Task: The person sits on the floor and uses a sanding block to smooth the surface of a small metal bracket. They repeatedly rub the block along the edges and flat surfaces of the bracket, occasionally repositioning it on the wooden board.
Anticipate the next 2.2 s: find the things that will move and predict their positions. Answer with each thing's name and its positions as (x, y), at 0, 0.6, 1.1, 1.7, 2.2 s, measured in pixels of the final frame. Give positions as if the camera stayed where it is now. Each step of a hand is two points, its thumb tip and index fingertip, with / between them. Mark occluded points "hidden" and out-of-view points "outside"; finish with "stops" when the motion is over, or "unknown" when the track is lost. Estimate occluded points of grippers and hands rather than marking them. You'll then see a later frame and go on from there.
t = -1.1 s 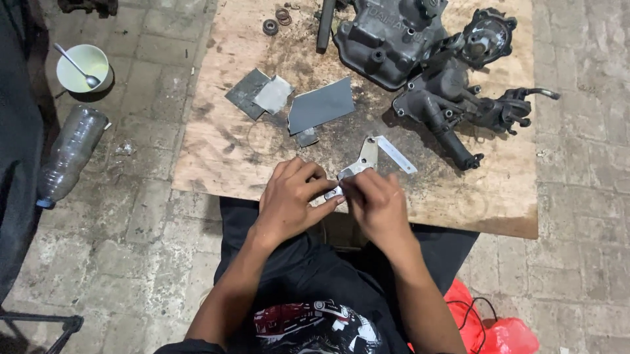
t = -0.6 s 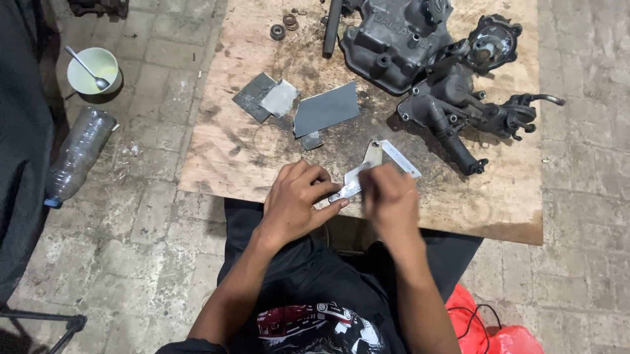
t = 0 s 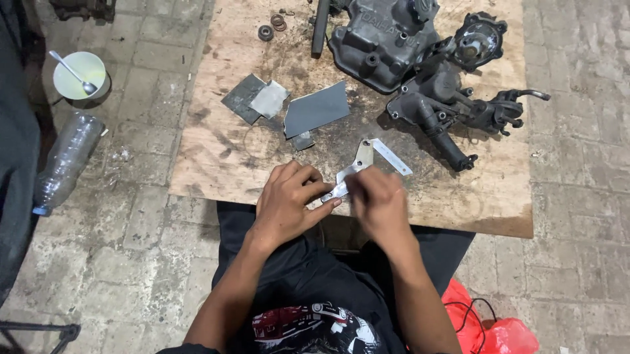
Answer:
left hand: (335, 200)/(327, 192) (336, 200)/(329, 191) (337, 239)/(326, 245) (329, 340)/(321, 320) (327, 331)/(334, 335)
right hand: (349, 183)/(347, 187) (345, 187)/(347, 189) (355, 193)/(354, 191) (348, 196)/(350, 193) (352, 186)/(354, 181)

